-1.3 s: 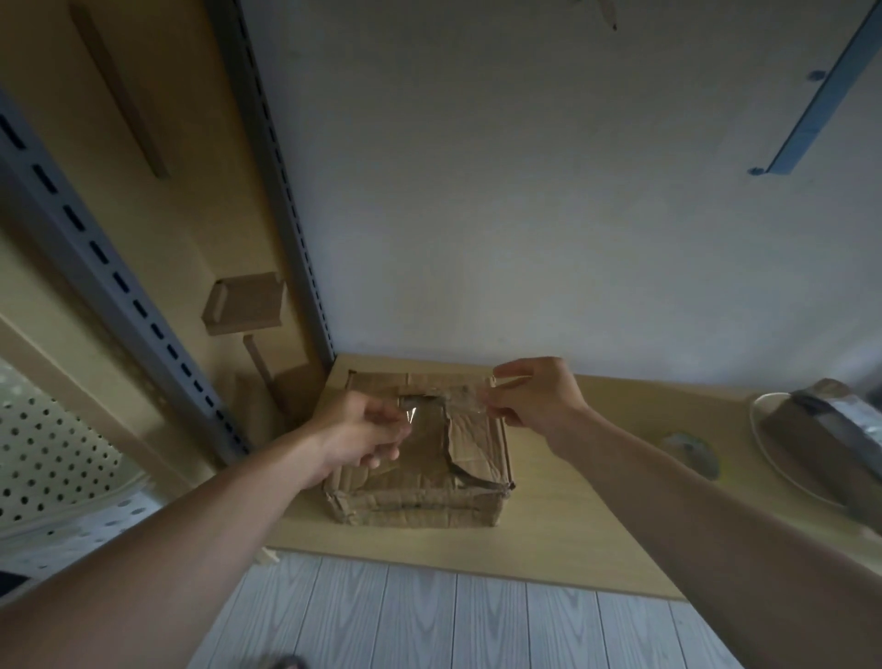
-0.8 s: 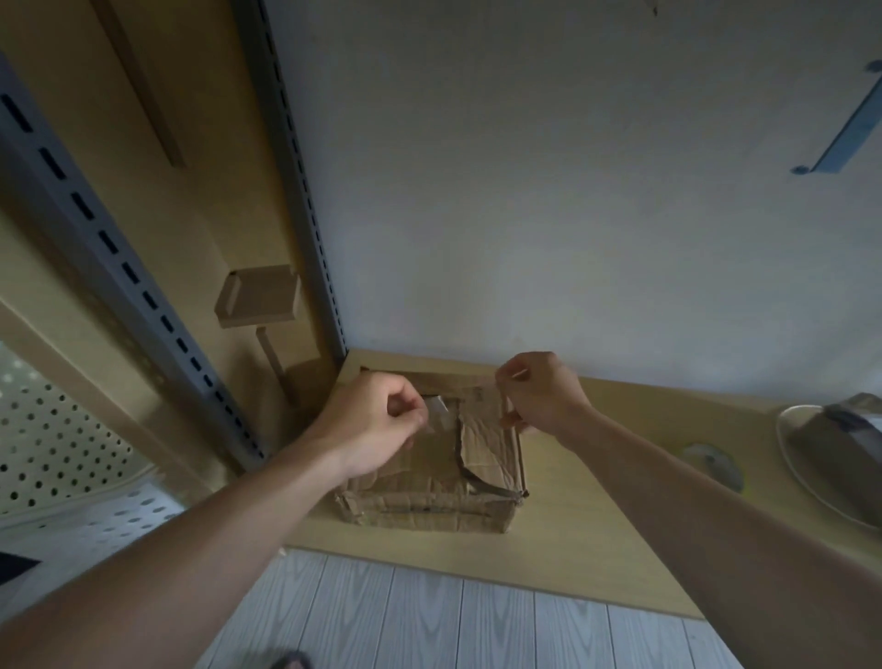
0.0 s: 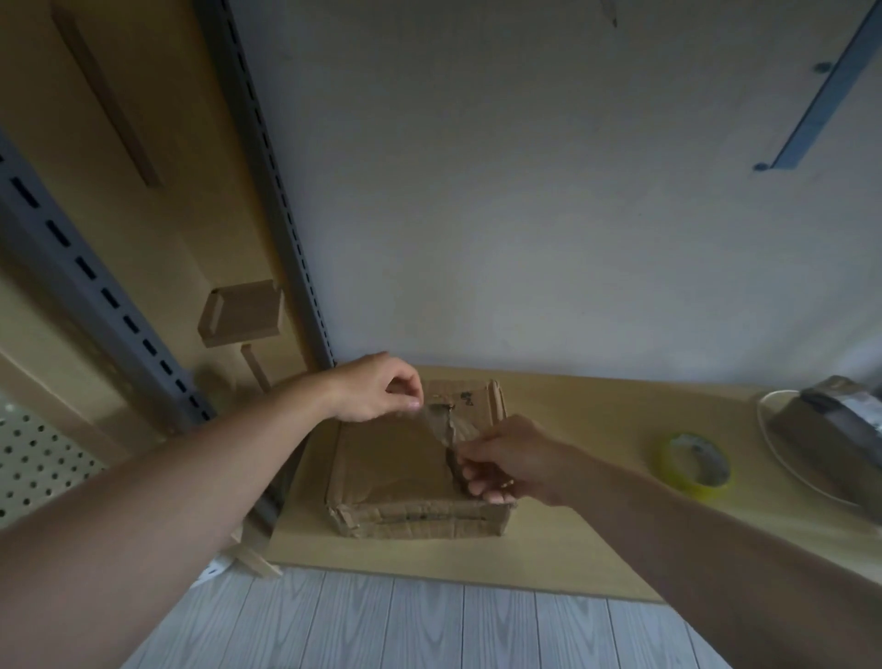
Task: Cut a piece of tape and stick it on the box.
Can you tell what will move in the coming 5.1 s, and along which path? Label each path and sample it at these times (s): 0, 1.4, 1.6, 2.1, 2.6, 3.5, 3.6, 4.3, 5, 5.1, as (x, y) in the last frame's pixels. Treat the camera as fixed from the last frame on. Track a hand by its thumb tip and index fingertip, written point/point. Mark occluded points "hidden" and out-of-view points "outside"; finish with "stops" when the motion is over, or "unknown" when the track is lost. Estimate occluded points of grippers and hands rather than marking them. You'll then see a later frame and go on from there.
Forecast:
brown cardboard box: (418, 462) (418, 462) (418, 462) (418, 462) (418, 462) (478, 486) (478, 487) (475, 486) (482, 487) (483, 486)
clear tape strip: (437, 429) (494, 425) (493, 423) (491, 436) (489, 437) (493, 437) (493, 437) (496, 436) hidden hidden
left hand: (420, 408)/(419, 412) (458, 430)/(452, 424) (453, 432)/(453, 434) (446, 434)/(450, 440) (452, 439)/(447, 444) (494, 432)/(430, 401) (487, 432)/(429, 406) (470, 425)/(416, 386) (546, 433)/(546, 433) (543, 428)/(543, 431)
right hand: (455, 449)/(459, 464) (526, 419)/(533, 447) (529, 421)/(533, 451) (529, 435)/(529, 457) (524, 432)/(537, 440) (502, 426)/(546, 435) (505, 426)/(545, 432) (547, 416)/(548, 446) (585, 455)/(554, 433) (585, 456)/(553, 433)

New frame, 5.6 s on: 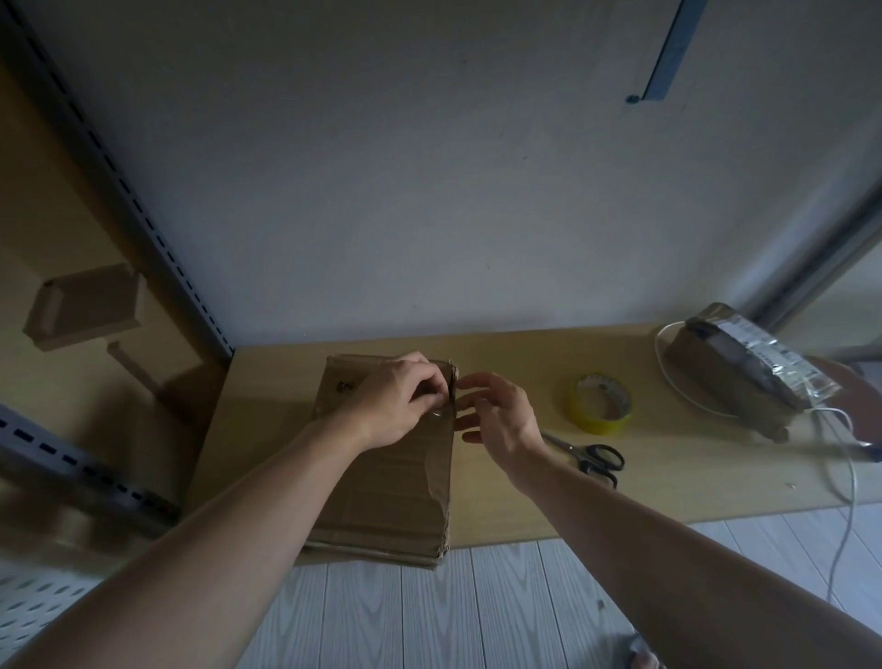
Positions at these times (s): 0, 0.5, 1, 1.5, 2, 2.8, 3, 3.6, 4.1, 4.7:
brown cardboard box: (386, 459) (386, 459) (377, 459) (370, 460) (370, 462) (371, 459) (371, 459) (371, 458) (371, 458) (443, 446)
left hand: (442, 398)/(444, 399) (441, 392)/(444, 391) (428, 349)/(429, 361) (351, 372)/(306, 349) (367, 400)/(304, 375) (321, 399)/(312, 402) (315, 403)/(314, 411) (338, 407)/(325, 421) (325, 404)/(326, 432) (380, 408)/(384, 412)
right hand: (487, 409)/(456, 388) (456, 400)/(436, 386) (414, 394)/(441, 388) (449, 372)/(442, 398) (424, 382)/(440, 393) (426, 386)/(437, 404) (445, 378)/(438, 408) (421, 393)/(429, 404) (426, 380)/(426, 398) (496, 376)/(502, 399)

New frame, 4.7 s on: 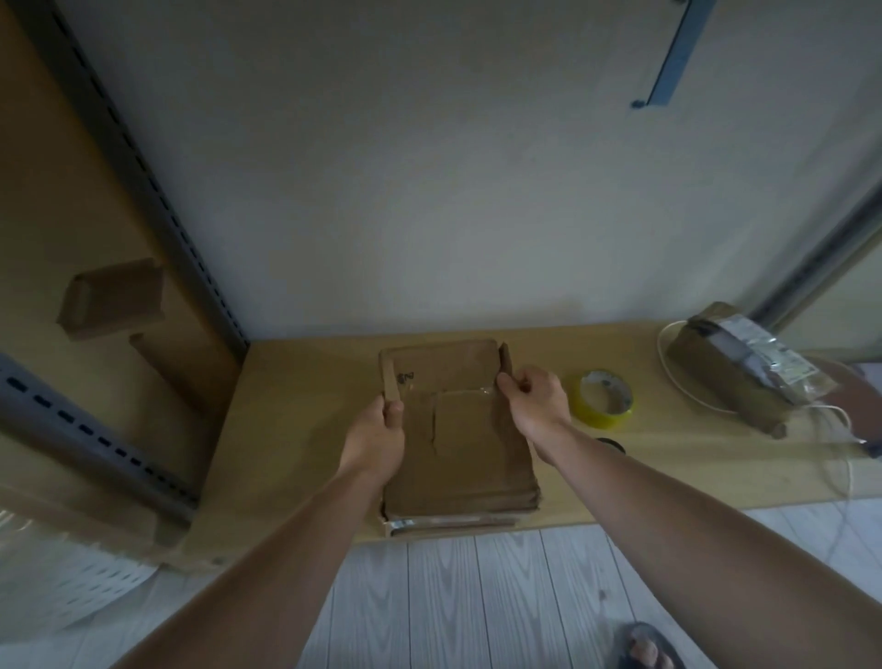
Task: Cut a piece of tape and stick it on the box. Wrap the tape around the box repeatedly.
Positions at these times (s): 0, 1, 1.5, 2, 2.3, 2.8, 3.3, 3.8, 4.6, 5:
yellow tape roll: (601, 397) (603, 377) (480, 353) (442, 357) (464, 340) (489, 339) (477, 321) (480, 321) (484, 331) (489, 330)
left hand: (393, 398)/(396, 403) (577, 348)/(578, 329) (457, 339)/(472, 337) (430, 315)/(438, 338) (463, 328)/(461, 326) (454, 315)/(471, 327) (461, 317)/(459, 300) (450, 297)/(480, 301) (452, 287)/(475, 327) (461, 281)/(481, 326)
right hand: (504, 369)/(509, 391) (601, 396)/(594, 388) (474, 391)/(464, 342) (462, 377)/(464, 326) (467, 368)/(472, 302) (469, 361)/(479, 318) (492, 317)/(493, 303) (499, 316)/(496, 293) (469, 339)/(498, 331) (488, 328)/(516, 355)

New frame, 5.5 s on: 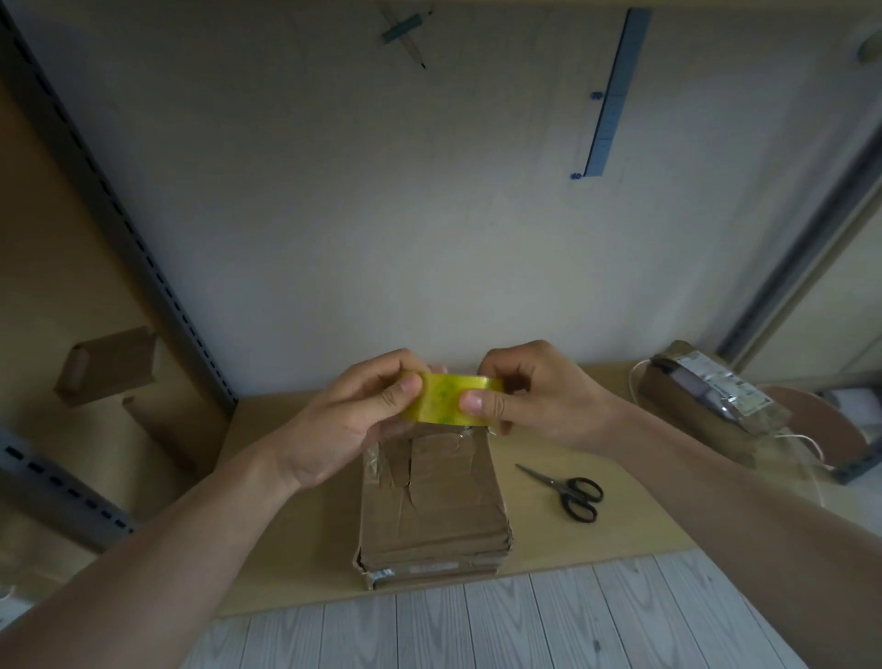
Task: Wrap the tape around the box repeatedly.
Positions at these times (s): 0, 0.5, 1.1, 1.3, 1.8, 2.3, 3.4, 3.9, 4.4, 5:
yellow tape roll: (452, 399) (443, 409) (441, 410) (436, 387) (469, 388) (457, 379) (454, 391) (477, 392) (478, 415) (497, 401)
left hand: (431, 385)/(432, 402) (445, 399)/(446, 408) (433, 398)/(448, 413) (430, 369)/(427, 347) (459, 366)/(473, 388) (456, 353)/(452, 313) (445, 374)/(427, 349) (463, 380)/(461, 340) (439, 378)/(440, 382) (447, 384)/(440, 369)
right hand: (450, 399)/(477, 411) (458, 401)/(457, 403) (463, 395)/(452, 396) (455, 380)/(453, 383) (487, 309)/(474, 351) (486, 332)/(465, 349) (481, 339)/(462, 351) (508, 339)/(486, 363) (497, 355)/(496, 392) (511, 350)/(524, 371)

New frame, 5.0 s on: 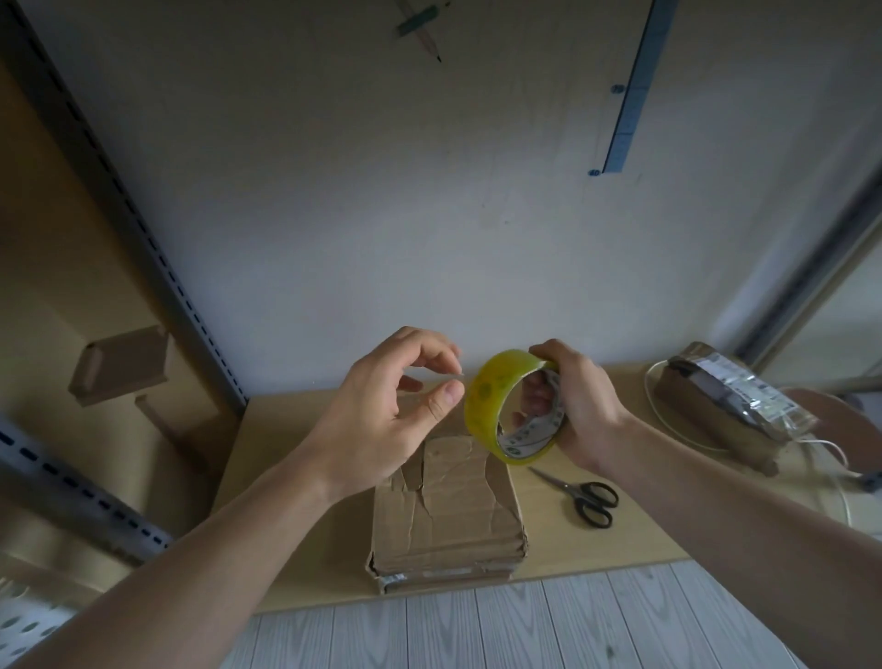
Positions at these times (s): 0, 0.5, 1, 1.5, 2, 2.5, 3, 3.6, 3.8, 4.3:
yellow tape roll: (514, 406) (488, 409) (477, 422) (477, 423) (477, 422) (478, 420) (480, 422) (472, 420) (474, 419) (498, 429)
left hand: (464, 389)/(457, 373) (499, 383)/(503, 353) (465, 406)/(467, 389) (463, 407)/(469, 385) (470, 402)/(469, 382) (472, 398)/(460, 392) (476, 402)/(474, 377) (468, 399)/(463, 385) (469, 400)/(456, 389) (464, 389)/(483, 375)
right hand: (528, 353)/(543, 375) (505, 353)/(497, 368) (490, 368)/(493, 394) (487, 371)/(489, 394) (487, 373)/(495, 397) (490, 371)/(500, 397) (487, 371)/(485, 394) (481, 367)/(472, 385) (481, 367)/(480, 390) (505, 372)/(520, 403)

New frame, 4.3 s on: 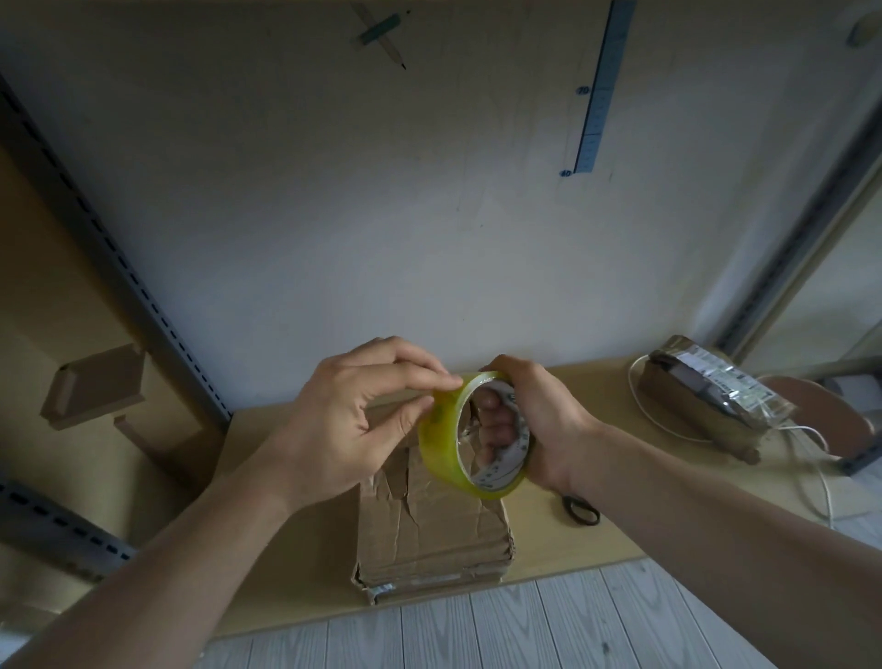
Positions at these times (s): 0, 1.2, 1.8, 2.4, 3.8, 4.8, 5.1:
yellow tape roll: (475, 435) (489, 472) (432, 392) (459, 394) (485, 413) (484, 410) (484, 425)
left hand: (437, 397)/(456, 382) (426, 437)/(422, 447) (368, 348)/(376, 386) (393, 361)/(394, 360) (415, 413)/(402, 440) (424, 438)/(409, 436) (409, 445)/(398, 446)
right hand: (481, 377)/(496, 407) (458, 389)/(446, 451) (441, 388)/(433, 395) (478, 368)/(498, 401) (470, 386)/(517, 412) (466, 399)/(520, 418) (453, 420)/(507, 423)

